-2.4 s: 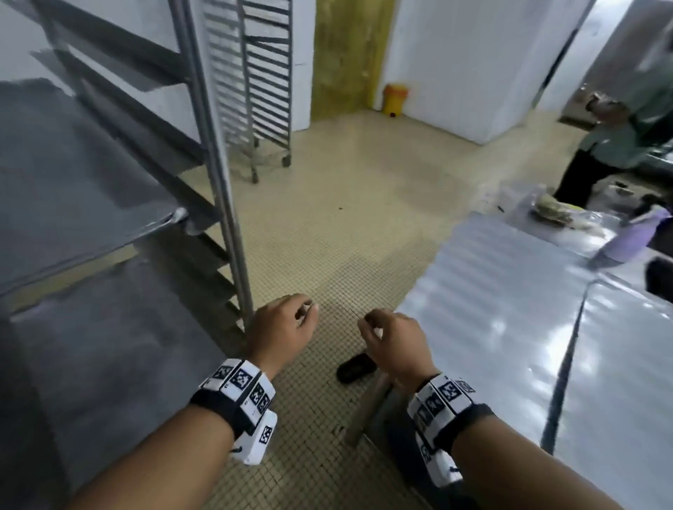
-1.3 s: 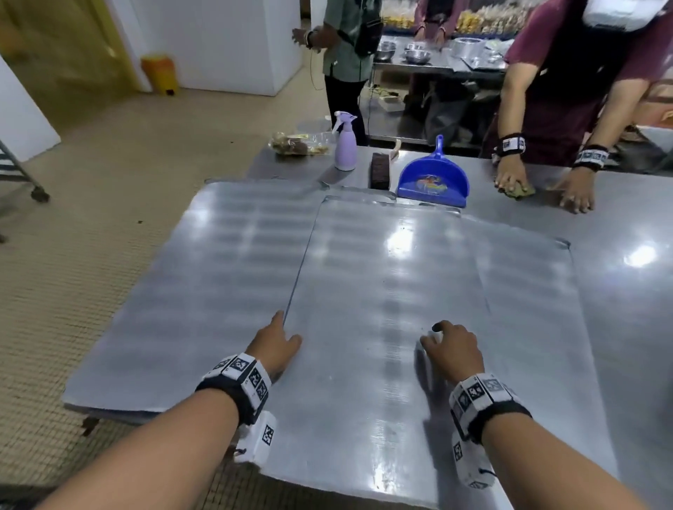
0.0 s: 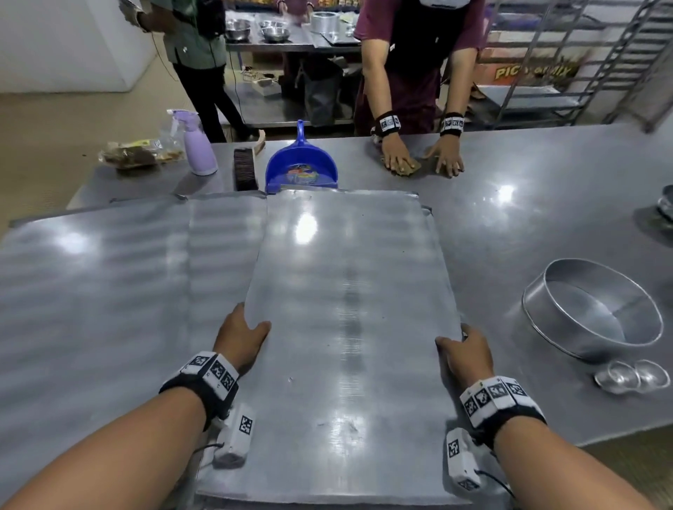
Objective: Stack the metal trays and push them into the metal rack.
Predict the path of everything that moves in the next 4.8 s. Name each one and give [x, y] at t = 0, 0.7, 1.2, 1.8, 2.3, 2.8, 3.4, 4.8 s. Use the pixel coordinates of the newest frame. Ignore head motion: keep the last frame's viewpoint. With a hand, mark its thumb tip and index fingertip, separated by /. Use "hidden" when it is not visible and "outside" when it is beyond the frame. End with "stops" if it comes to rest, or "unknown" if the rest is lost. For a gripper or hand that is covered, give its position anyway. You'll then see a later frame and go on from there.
flat metal tray: [347, 326] [359, 319] [398, 318] [419, 320] [424, 350] [430, 377] [485, 410] [525, 486]
flat metal tray: [405, 498] [405, 498] [405, 498] [405, 498] [417, 492] [418, 503] outside outside
left hand: [269, 322]/[257, 309] [275, 324]/[262, 320] [311, 332]/[300, 327] [379, 397]/[367, 371] outside/[386, 479] outside outside outside
right hand: [439, 341]/[444, 332] [443, 346]/[459, 341] [481, 343]/[494, 348] [468, 387]/[467, 370] outside/[450, 479] outside outside [590, 493]/[588, 476]

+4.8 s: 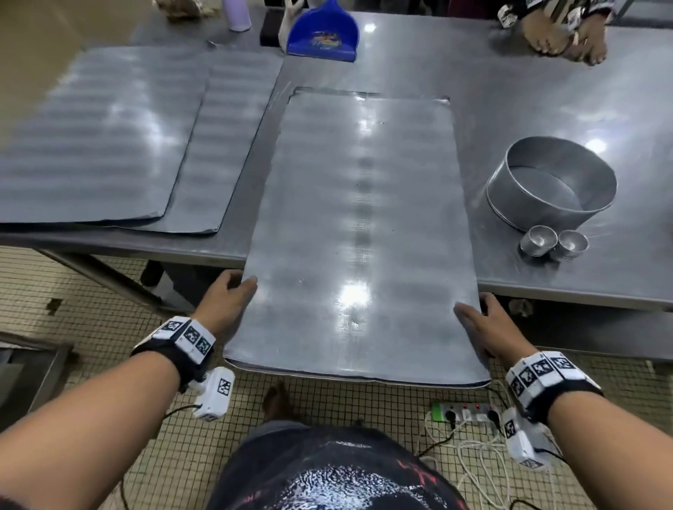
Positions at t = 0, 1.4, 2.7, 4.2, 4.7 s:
flat metal tray: [363, 226] [290, 119] outside outside outside
flat metal tray: [355, 379] [314, 283] [88, 246] [39, 439] outside
left hand: [262, 276]/[250, 275] [159, 186]/[153, 182] outside outside outside
right hand: [457, 306]/[466, 300] [427, 164]/[426, 163] [44, 42]/[69, 45] outside outside

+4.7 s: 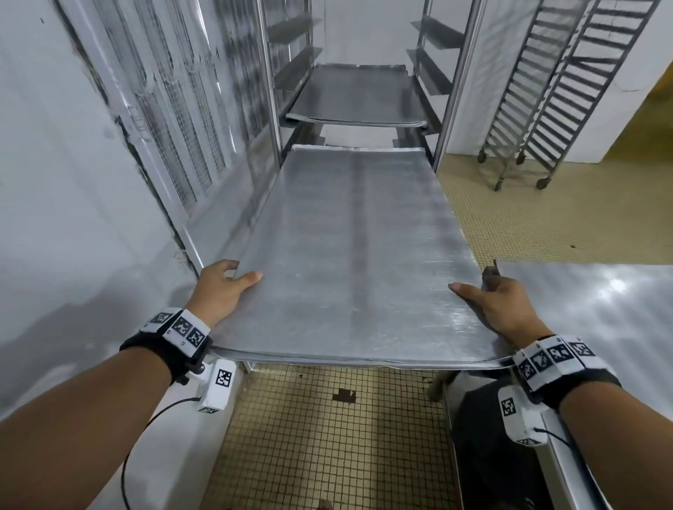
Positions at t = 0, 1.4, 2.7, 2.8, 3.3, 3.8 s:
flat metal tray: [357, 242] [362, 189] [356, 159] [356, 159] [356, 157] [358, 151]
flat metal tray: [357, 363] [364, 277] [354, 219] [354, 218] [356, 211] [357, 203]
left hand: [260, 271]/[245, 261] [290, 215]/[275, 210] [298, 167]/[297, 167] [298, 167]/[297, 167] [311, 178]/[303, 165] [349, 198]/[342, 196]
right hand: [452, 281]/[479, 290] [428, 215]/[443, 221] [411, 172]/[421, 178] [411, 172]/[421, 178] [404, 170]/[416, 169] [365, 195]/[372, 195]

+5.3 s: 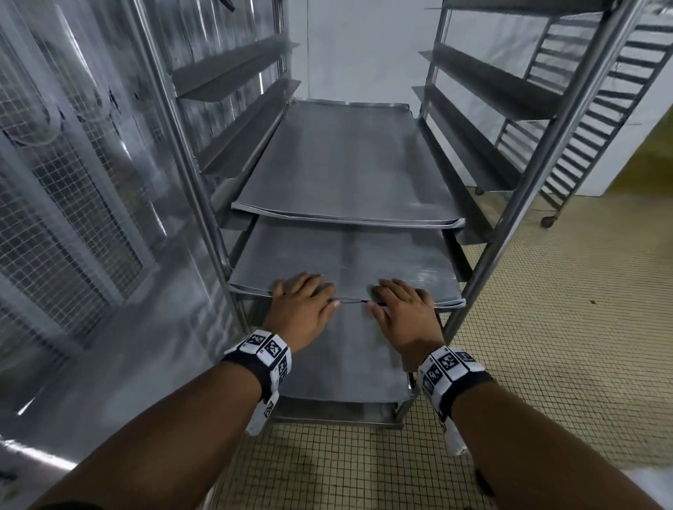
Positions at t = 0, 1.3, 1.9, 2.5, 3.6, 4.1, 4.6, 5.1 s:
flat metal tray: [347, 256] [328, 252] hidden hidden hidden hidden hidden hidden
left hand: [332, 303]/[330, 292] [429, 349]/[421, 352] outside outside outside outside outside outside
right hand: [372, 302]/[372, 289] [461, 370]/[465, 378] outside outside outside outside outside unknown

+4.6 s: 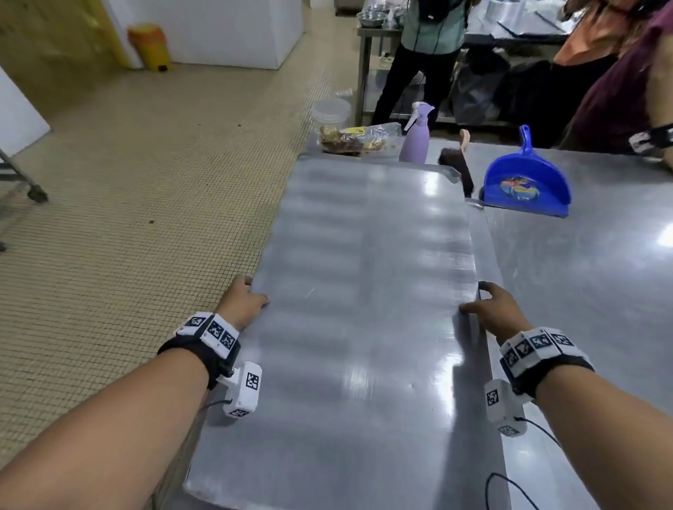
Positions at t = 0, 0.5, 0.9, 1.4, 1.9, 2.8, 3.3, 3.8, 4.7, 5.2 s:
flat metal tray: [363, 321] [402, 312] [403, 317] [401, 341] [414, 362] [514, 480] [472, 493] [446, 463] outside outside
flat metal tray: [486, 258] [486, 258] [486, 258] [486, 258] [486, 258] outside outside outside outside outside
left hand: [267, 299]/[255, 285] [309, 299]/[299, 290] [301, 305]/[294, 311] [300, 339]/[296, 345] [295, 379]/[280, 392] outside outside outside outside outside
right hand: [464, 308]/[475, 287] [493, 322]/[501, 305] [507, 330]/[508, 327] [523, 404]/[528, 388] [539, 451]/[538, 434] outside outside outside outside outside

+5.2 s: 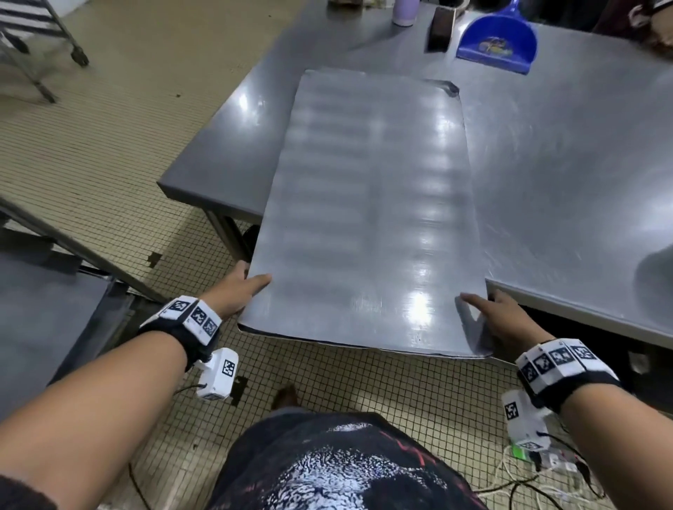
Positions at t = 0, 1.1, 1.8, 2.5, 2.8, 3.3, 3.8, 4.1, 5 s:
flat metal tray: [373, 205] [367, 215] [367, 217] [382, 211] [383, 188] [339, 89] [325, 43] [344, 41] [164, 128]
flat metal tray: [363, 348] [347, 382] [346, 382] [368, 354] [374, 338] [352, 251] [351, 217] [378, 221] [315, 313]
left hand: [273, 274]/[259, 271] [266, 256]/[258, 253] [275, 256]/[258, 252] [281, 241]/[262, 239] [271, 226]/[256, 231] [225, 144]/[220, 149] [215, 110]/[189, 127] [234, 148]/[221, 159] [19, 464]/outside
right hand: [460, 294]/[469, 303] [456, 294]/[467, 292] [450, 287]/[469, 294] [484, 254]/[501, 260] [494, 229]/[500, 238] [458, 126]/[464, 130] [445, 67]/[449, 77] [462, 61]/[466, 59] [356, 89]/[351, 73]

